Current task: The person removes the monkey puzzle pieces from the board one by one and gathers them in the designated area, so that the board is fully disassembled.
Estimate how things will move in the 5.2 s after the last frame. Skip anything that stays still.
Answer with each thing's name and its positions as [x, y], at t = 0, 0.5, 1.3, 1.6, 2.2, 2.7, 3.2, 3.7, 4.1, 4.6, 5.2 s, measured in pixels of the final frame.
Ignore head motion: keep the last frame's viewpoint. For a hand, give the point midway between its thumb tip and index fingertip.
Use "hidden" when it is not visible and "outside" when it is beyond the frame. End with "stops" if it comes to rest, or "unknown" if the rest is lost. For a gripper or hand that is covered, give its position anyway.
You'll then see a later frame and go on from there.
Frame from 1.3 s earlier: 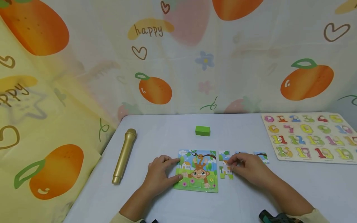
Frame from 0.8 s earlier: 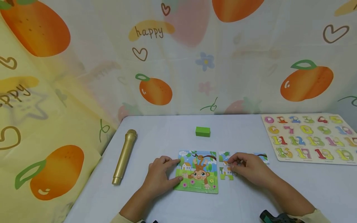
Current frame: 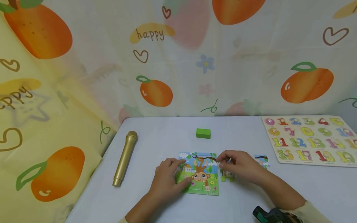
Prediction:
right hand: [215, 163] [204, 163] [192, 164] [192, 167] [195, 167] [195, 168] [195, 167] [192, 166] [191, 164] [192, 163] [196, 160]

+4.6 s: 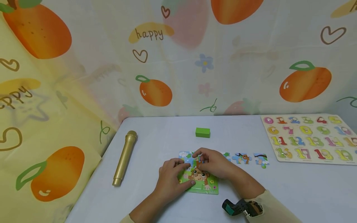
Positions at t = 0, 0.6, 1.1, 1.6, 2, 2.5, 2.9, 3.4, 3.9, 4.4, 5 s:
puzzle piece with monkey's ear, eye and body: [196, 169] [200, 168] [213, 168] [232, 171] [243, 174] [246, 176] [245, 176] stops
left hand: [189, 172] [189, 173] [189, 173] [189, 173] [189, 173] [189, 173] [189, 173] [189, 173] [189, 173] [194, 171] [200, 173]
right hand: [192, 162] [195, 159] [209, 156] [226, 160] [236, 165] [240, 169] [238, 168] [239, 169] [239, 167] [228, 163] [206, 163]

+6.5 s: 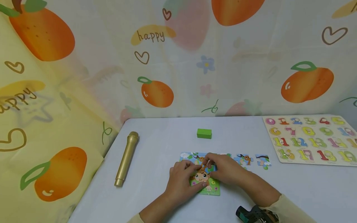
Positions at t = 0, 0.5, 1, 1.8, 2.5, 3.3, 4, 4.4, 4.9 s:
puzzle piece with monkey's eye and tree: [209, 173] [208, 172] [213, 172] [241, 175] [264, 179] [267, 179] stops
left hand: [201, 175] [201, 175] [201, 174] [202, 174] [201, 174] [202, 174] [200, 175] [197, 175] [183, 174]
right hand: [203, 169] [203, 166] [209, 166] [235, 169] [256, 172] [260, 173] [258, 172] [248, 168] [219, 169]

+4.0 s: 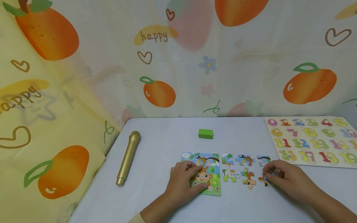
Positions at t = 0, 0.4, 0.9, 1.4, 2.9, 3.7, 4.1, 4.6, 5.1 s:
green corner puzzle piece with flowers: hidden hidden [186, 184] [186, 184] [186, 184] [186, 183] [186, 180] [190, 177] [191, 177]
left hand: [202, 175] [198, 175] [184, 174] [181, 176] stops
right hand: [260, 173] [249, 168] [221, 169] [188, 172] [188, 177] [184, 175] [184, 172] [187, 170] [189, 168]

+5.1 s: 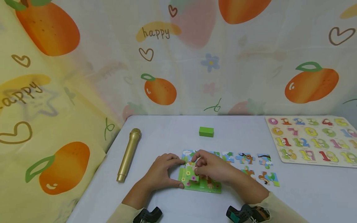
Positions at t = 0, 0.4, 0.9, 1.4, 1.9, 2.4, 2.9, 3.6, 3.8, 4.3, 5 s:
green corner puzzle piece with flowers: [191, 174] [201, 174] [213, 178] [228, 186] [233, 195] [231, 197] stops
left hand: [182, 174] [182, 173] [182, 173] [182, 173] [182, 173] [182, 173] [182, 173] [187, 175] [189, 178] stops
right hand: [190, 165] [198, 165] [210, 168] [223, 177] [229, 187] [229, 190] [228, 188] [217, 179] [212, 178] [197, 173] [198, 178]

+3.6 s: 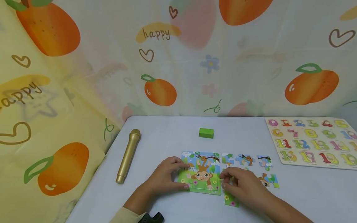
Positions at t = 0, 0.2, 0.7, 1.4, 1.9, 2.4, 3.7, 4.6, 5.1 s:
green edge puzzle piece with monkey's chin: [199, 186] [199, 186] [199, 186] [199, 186] [199, 186] [199, 184] [197, 183] [198, 183] [202, 178]
right hand: [217, 181] [212, 179] [197, 174] [197, 180] [198, 179] [198, 179] [195, 180] [194, 178] [199, 174]

